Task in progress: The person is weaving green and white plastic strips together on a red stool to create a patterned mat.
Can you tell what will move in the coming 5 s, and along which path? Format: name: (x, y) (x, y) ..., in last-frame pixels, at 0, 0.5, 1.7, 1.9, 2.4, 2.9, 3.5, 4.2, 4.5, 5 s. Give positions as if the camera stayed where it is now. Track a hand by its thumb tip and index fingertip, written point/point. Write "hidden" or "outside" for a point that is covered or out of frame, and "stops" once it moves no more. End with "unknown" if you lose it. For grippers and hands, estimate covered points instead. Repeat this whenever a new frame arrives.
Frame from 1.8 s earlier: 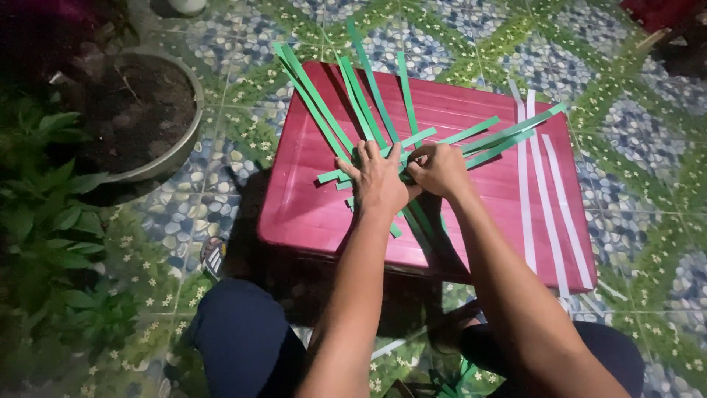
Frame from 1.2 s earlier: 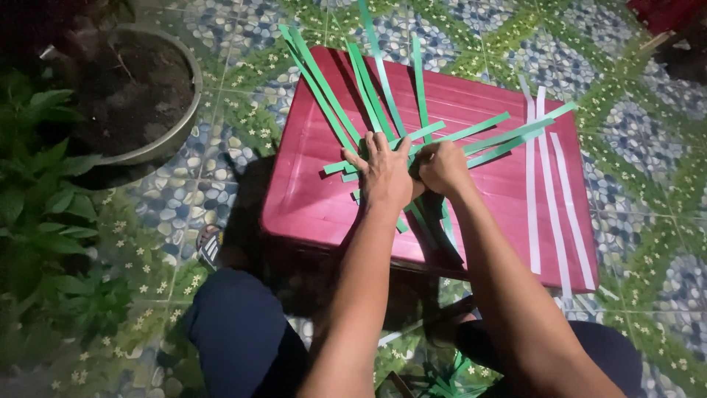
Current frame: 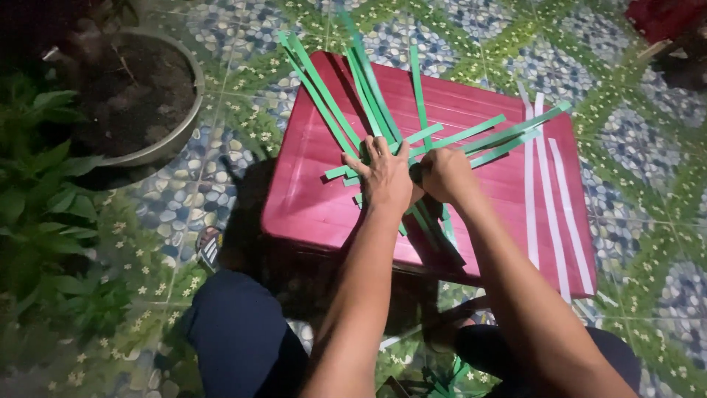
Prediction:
left hand: (394, 170)/(406, 145) (386, 163)/(406, 146) (441, 179)/(403, 144) (436, 181)/(404, 144) (395, 178)/(405, 142) (393, 171)/(405, 144) (432, 177)/(404, 143) (393, 171)/(402, 143) (391, 164)/(402, 142) (391, 164)/(403, 139)
right hand: (428, 170)/(423, 168) (422, 177)/(431, 161) (429, 248)/(419, 225) (450, 188)/(448, 179) (427, 165)/(427, 149) (423, 172)/(421, 153) (445, 167)/(437, 158) (434, 160)/(440, 154) (433, 158)/(438, 156) (435, 167)/(424, 164)

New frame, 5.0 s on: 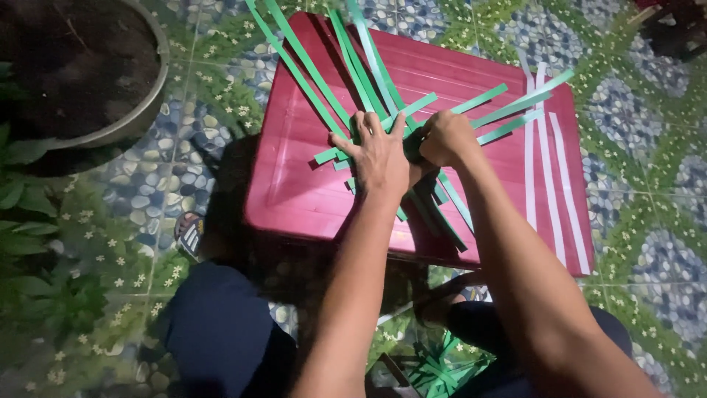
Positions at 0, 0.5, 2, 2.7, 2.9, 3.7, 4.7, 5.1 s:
left hand: (389, 144)/(402, 116) (387, 142)/(405, 117) (436, 158)/(405, 121) (441, 156)/(406, 119) (440, 156)/(407, 119) (443, 154)/(407, 115) stops
right hand: (433, 145)/(421, 141) (430, 149)/(419, 138) (419, 115)/(406, 106) (421, 116)/(405, 104) (420, 115)/(408, 102) (422, 111)/(412, 94) (452, 143)/(440, 137) (452, 145)/(442, 138)

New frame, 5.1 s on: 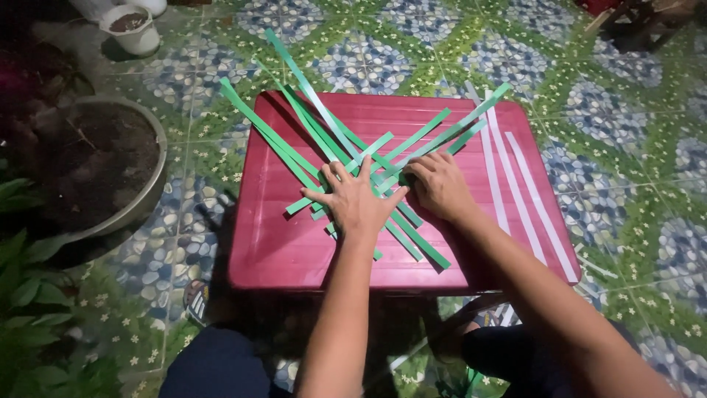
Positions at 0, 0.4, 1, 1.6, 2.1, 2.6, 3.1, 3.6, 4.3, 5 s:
right hand: (416, 179)/(405, 174) (421, 181)/(407, 172) (412, 184)/(403, 170) (410, 185)/(399, 177) (417, 186)/(406, 179) (411, 191)/(400, 184) (413, 195)/(401, 192) (411, 201)/(400, 187) (411, 201)/(397, 185) (382, 156)/(368, 150)

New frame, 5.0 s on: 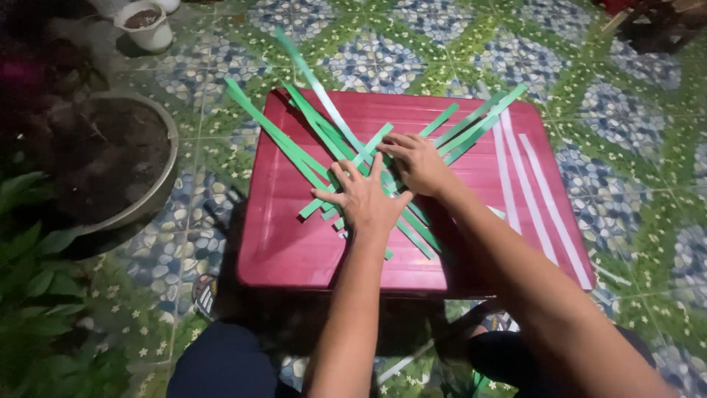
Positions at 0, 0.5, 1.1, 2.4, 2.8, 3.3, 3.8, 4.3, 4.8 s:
left hand: (411, 190)/(378, 157) (418, 185)/(379, 155) (420, 186)/(380, 153) (419, 185)/(379, 154) (420, 185)/(380, 154) (420, 185)/(380, 155) (419, 184)/(380, 155) (418, 178)/(375, 136) (212, 338)/(173, 324)
right hand: (393, 156)/(378, 149) (442, 206)/(437, 190) (435, 216)/(424, 195) (437, 213)/(424, 197) (438, 212)/(427, 200) (421, 211)/(423, 198) (419, 211)/(421, 197) (417, 211)/(421, 197) (434, 190)/(434, 178)

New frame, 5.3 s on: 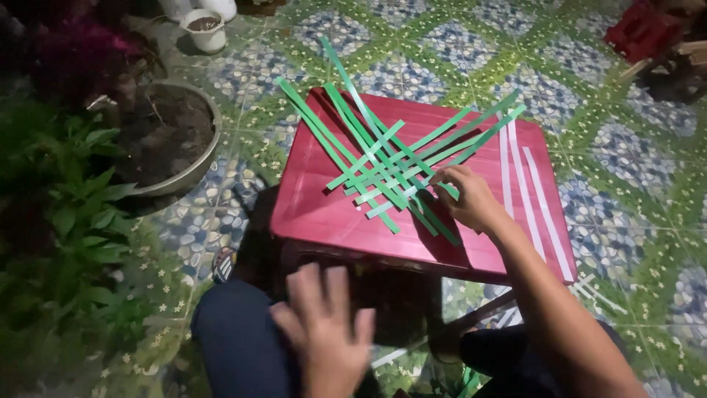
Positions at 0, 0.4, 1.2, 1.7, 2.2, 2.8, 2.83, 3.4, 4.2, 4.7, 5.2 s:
left hand: (368, 314)/(335, 270) (447, 258)/(444, 217) (433, 254)/(412, 213) (432, 257)/(410, 217) (434, 260)/(411, 218) (437, 257)/(421, 219) (437, 257)/(423, 218) (440, 258)/(428, 223) (437, 260)/(435, 224) (441, 263)/(423, 239) (440, 262)/(429, 231)
right hand: (436, 189)/(432, 184) (420, 188)/(414, 183) (415, 195)/(410, 191) (413, 193)/(411, 190) (417, 189)/(415, 187) (409, 193)/(408, 189) (410, 193)/(409, 189) (411, 192)/(409, 189) (409, 191)/(408, 183) (417, 198)/(405, 179) (415, 197)/(407, 177)

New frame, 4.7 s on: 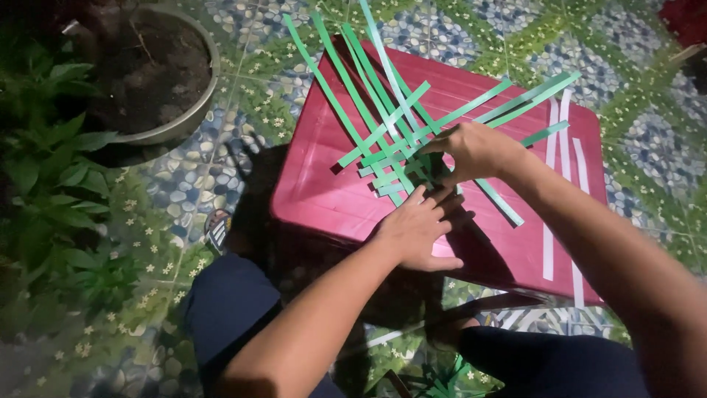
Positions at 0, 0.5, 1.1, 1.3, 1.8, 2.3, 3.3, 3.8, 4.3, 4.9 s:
left hand: (463, 266)/(442, 232) (463, 266)/(451, 225) (460, 266)/(447, 229) (462, 263)/(438, 233) (461, 263)/(434, 238) (464, 263)/(446, 231) (458, 263)/(442, 233) (447, 263)/(430, 239) (441, 262)/(419, 241) (461, 264)/(447, 232)
right hand: (442, 185)/(431, 160) (439, 183)/(432, 158) (425, 171)/(418, 155) (410, 163)/(402, 154) (416, 168)/(401, 152) (418, 170)/(403, 141) (414, 150)/(402, 120) (407, 138)/(386, 109) (399, 143)/(386, 126) (413, 141)/(392, 113)

